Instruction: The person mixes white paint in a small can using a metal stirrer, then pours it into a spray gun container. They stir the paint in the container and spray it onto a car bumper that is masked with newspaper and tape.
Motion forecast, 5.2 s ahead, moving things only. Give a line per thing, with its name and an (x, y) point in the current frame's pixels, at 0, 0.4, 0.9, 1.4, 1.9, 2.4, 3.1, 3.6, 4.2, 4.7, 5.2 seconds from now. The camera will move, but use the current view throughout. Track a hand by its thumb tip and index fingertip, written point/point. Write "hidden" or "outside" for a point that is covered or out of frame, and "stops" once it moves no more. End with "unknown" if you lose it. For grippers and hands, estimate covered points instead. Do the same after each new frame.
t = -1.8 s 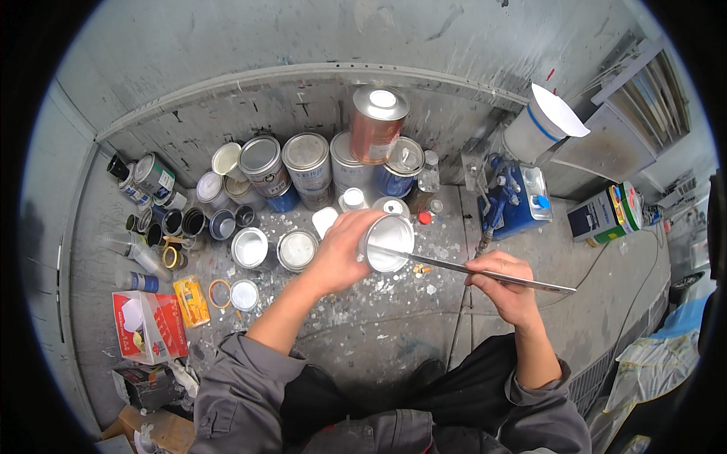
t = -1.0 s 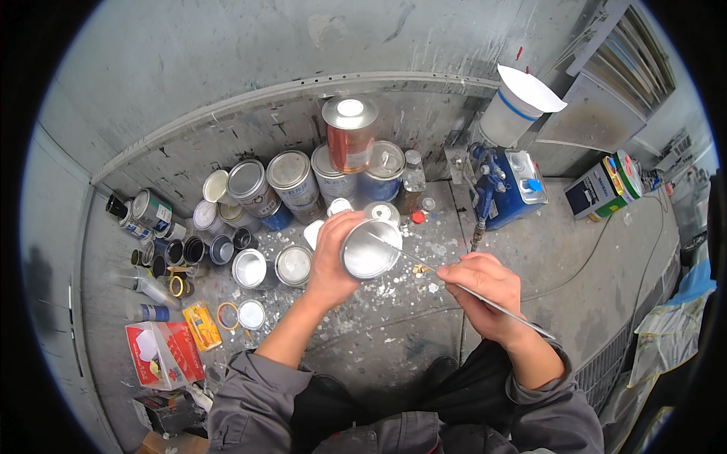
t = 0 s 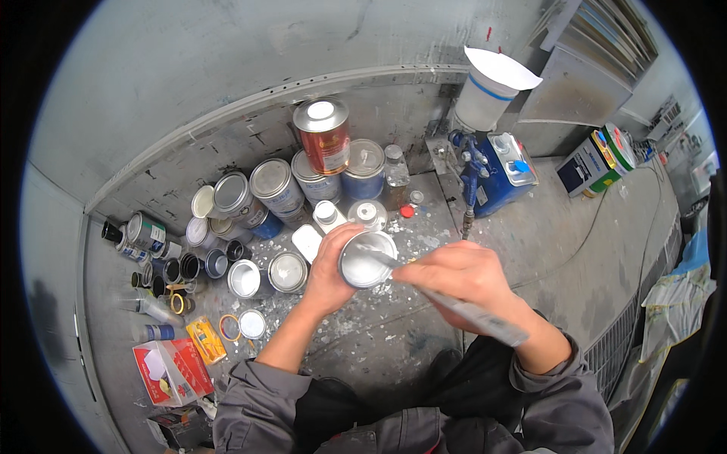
clear plastic paint mixing cup: (368, 259) (373, 260) (377, 263) (368, 263) (371, 263) (364, 252) (365, 253) (370, 270) (369, 254) (365, 244) (366, 251)
slotted metal stirring stick: (441, 297) (441, 315) (435, 310) (445, 256) (450, 273) (451, 275) (460, 257) (461, 264) (469, 247) (445, 287) (437, 307)
left hand: (374, 274)/(359, 229) (375, 280)/(367, 235) (372, 290)/(374, 238) (362, 292)/(365, 237) (359, 286)/(363, 232) (352, 276)/(356, 224) (355, 273)/(357, 224) (360, 295)/(369, 237) (359, 274)/(361, 225) (370, 264)/(355, 217) (375, 269)/(348, 221)
right hand: (424, 288)/(404, 275) (429, 309)/(398, 297) (431, 311)/(395, 305) (439, 269)/(429, 254) (445, 280)/(432, 272) (453, 283)/(440, 273) (468, 270)/(456, 258) (463, 275)/(452, 265) (472, 261)/(461, 249) (441, 290)/(429, 279) (428, 306)/(417, 291)

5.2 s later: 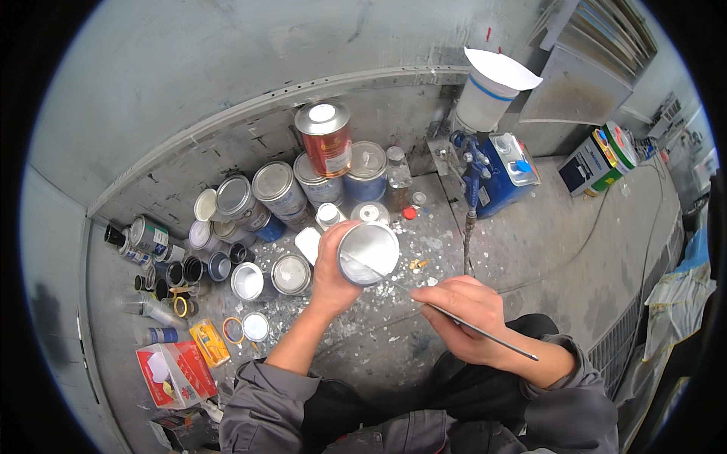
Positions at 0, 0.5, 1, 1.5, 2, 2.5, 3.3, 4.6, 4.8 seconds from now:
clear plastic paint mixing cup: (368, 253) (370, 259) (373, 265) (374, 274) (365, 248) (363, 237) (365, 238) (362, 230) (362, 228)
slotted metal stirring stick: (438, 308) (349, 279) (451, 262) (444, 259) (443, 272) (445, 255) (442, 269) (447, 224) (455, 209)
left hand: (377, 271)/(349, 224) (370, 272)/(358, 233) (377, 291)/(374, 239) (363, 296)/(373, 242) (359, 272)/(354, 221) (357, 259)/(352, 213) (361, 261)/(353, 215) (366, 251)/(345, 208) (373, 252)/(342, 205)
right hand: (429, 307)/(418, 292) (380, 275)/(359, 262) (421, 277)/(388, 267) (432, 267)/(413, 261) (441, 277)/(432, 268) (441, 264)/(434, 245) (438, 274)/(426, 262) (458, 221)/(451, 209) (484, 203)/(469, 188)

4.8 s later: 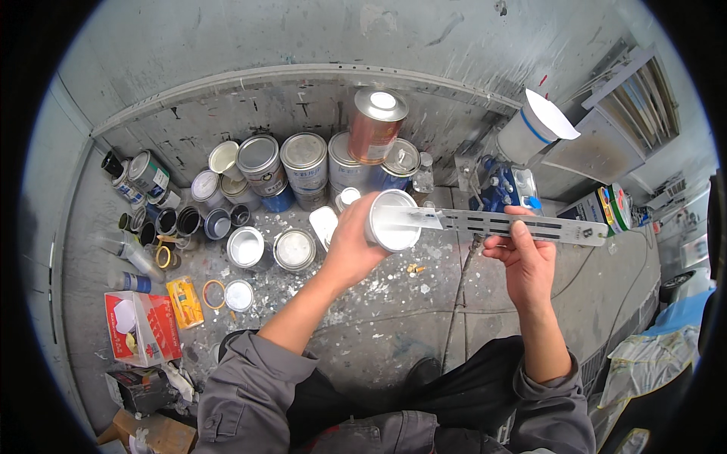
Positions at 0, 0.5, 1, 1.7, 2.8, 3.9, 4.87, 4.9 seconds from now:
clear plastic paint mixing cup: (393, 220) (393, 212) (401, 218) (392, 208) (418, 218) (393, 198) (402, 213) (403, 213)
slotted metal stirring stick: (491, 224) (509, 209) (443, 212) (466, 209) (456, 216) (468, 211) (471, 188) (476, 186)
left hand: (396, 245)/(380, 193) (408, 247)/(386, 186) (416, 251)/(396, 197) (409, 242)/(386, 186) (433, 253)/(415, 200) (415, 239)/(390, 177) (419, 249)/(399, 195) (420, 249)/(400, 195)
right hand: (518, 224)/(505, 209) (551, 208)/(536, 195) (489, 222)/(479, 217) (524, 212)/(512, 207) (510, 234)/(512, 223) (521, 227)/(524, 211) (526, 210)/(520, 201) (531, 212)/(523, 202)

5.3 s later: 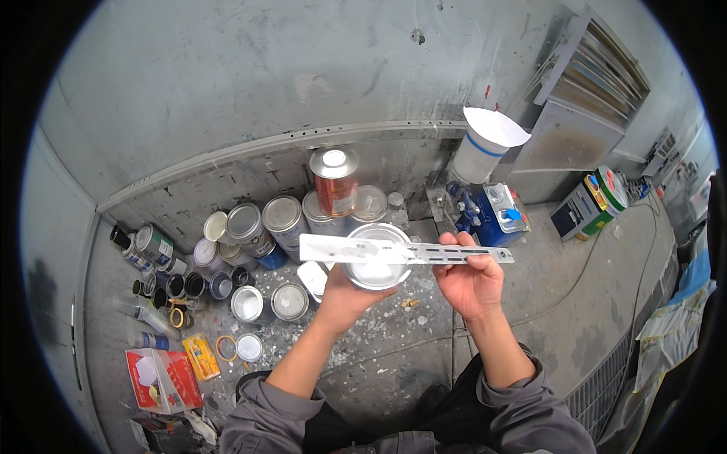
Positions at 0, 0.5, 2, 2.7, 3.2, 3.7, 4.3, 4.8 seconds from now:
clear plastic paint mixing cup: (378, 258) (347, 253) (380, 264) (341, 246) (336, 268) (376, 184) (484, 98) (490, 100)
slotted metal stirring stick: (407, 252) (429, 243) (416, 245) (454, 239) (455, 238) (457, 239) (433, 237) (434, 236)
left hand: (397, 289)/(377, 247) (373, 286)/(347, 235) (396, 291)/(373, 249) (367, 278)/(339, 231) (352, 303)/(329, 259) (383, 227)/(359, 174) (468, 123)/(448, 78) (460, 122)/(469, 80)
right hand: (476, 253)/(472, 247) (486, 246)/(485, 235) (477, 222)/(463, 235) (502, 221)/(494, 227) (491, 220)/(484, 227) (459, 227)/(453, 235) (426, 233)/(425, 245) (428, 231)/(426, 243)

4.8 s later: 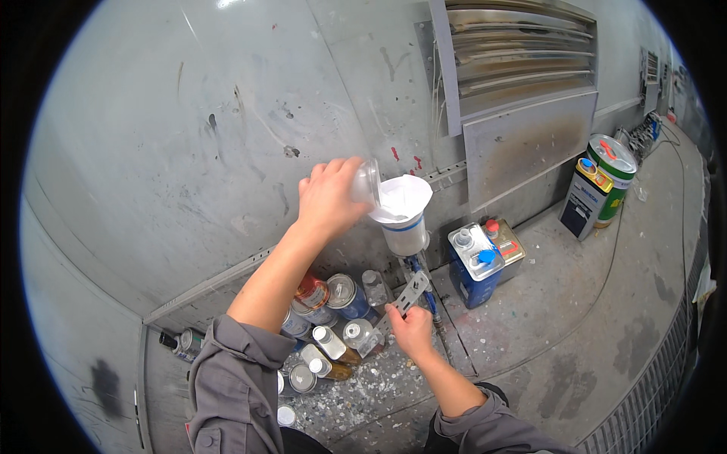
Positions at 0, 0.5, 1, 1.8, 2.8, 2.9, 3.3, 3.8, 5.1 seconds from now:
clear plastic paint mixing cup: (363, 185) (390, 179) (393, 182) (257, 224) (288, 371) stops
slotted metal stirring stick: (396, 309) (397, 309) (397, 309) (403, 313) (394, 315) (390, 317) (381, 328) stops
white paper cone strainer: (402, 199) (402, 199) (402, 199) (402, 199) (402, 199) (402, 199) (396, 198) (399, 199) (393, 185)
left hand: (364, 208)/(359, 161) (371, 188)/(394, 156) (370, 184)/(396, 157) (278, 222)/(263, 206) (333, 398)/(321, 393) (334, 372)/(326, 363) (360, 217)/(357, 195) (363, 207)/(367, 191) (348, 199)/(350, 193)
right hand: (387, 307)/(392, 315) (387, 308)/(395, 316) (388, 307)/(396, 316) (401, 299)/(402, 307) (383, 311)/(393, 320) (382, 311)/(394, 319) (371, 322)/(382, 325) stops

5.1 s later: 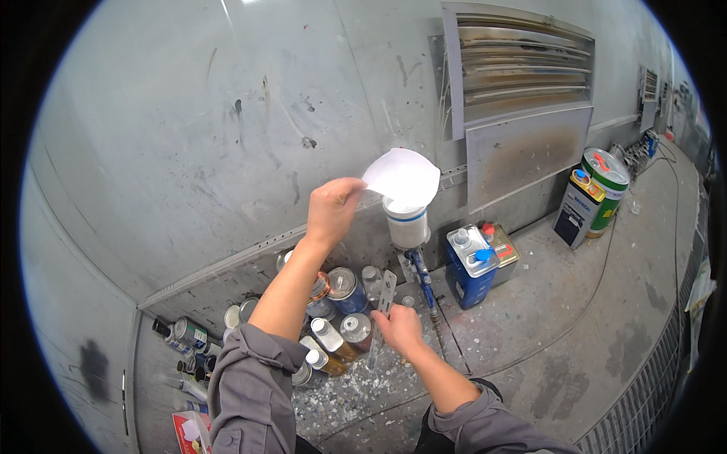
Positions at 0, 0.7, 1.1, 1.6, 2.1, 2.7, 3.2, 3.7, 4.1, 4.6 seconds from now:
slotted metal stirring stick: (381, 317) (386, 312) (396, 307) (386, 320) (386, 323) (477, 124) (410, 136) (409, 142) (408, 154) (413, 154)
white paper cone strainer: (402, 178) (392, 174) (333, 182) (260, 346) (273, 358) stops
left hand: (359, 190)/(361, 184) (365, 202)/(366, 198) (313, 218)/(316, 213) (258, 373)/(258, 368) (269, 384)/(257, 366) (290, 421)/(286, 411) (306, 433)/(301, 424) stops
right hand: (373, 314)/(382, 316) (376, 312)/(385, 313) (388, 307)/(396, 314) (381, 310)/(389, 318) (416, 276)/(408, 283) (482, 115)/(481, 123) (408, 149)/(419, 153) (404, 157)/(416, 165) (407, 169)/(422, 172) (411, 170)/(424, 173)

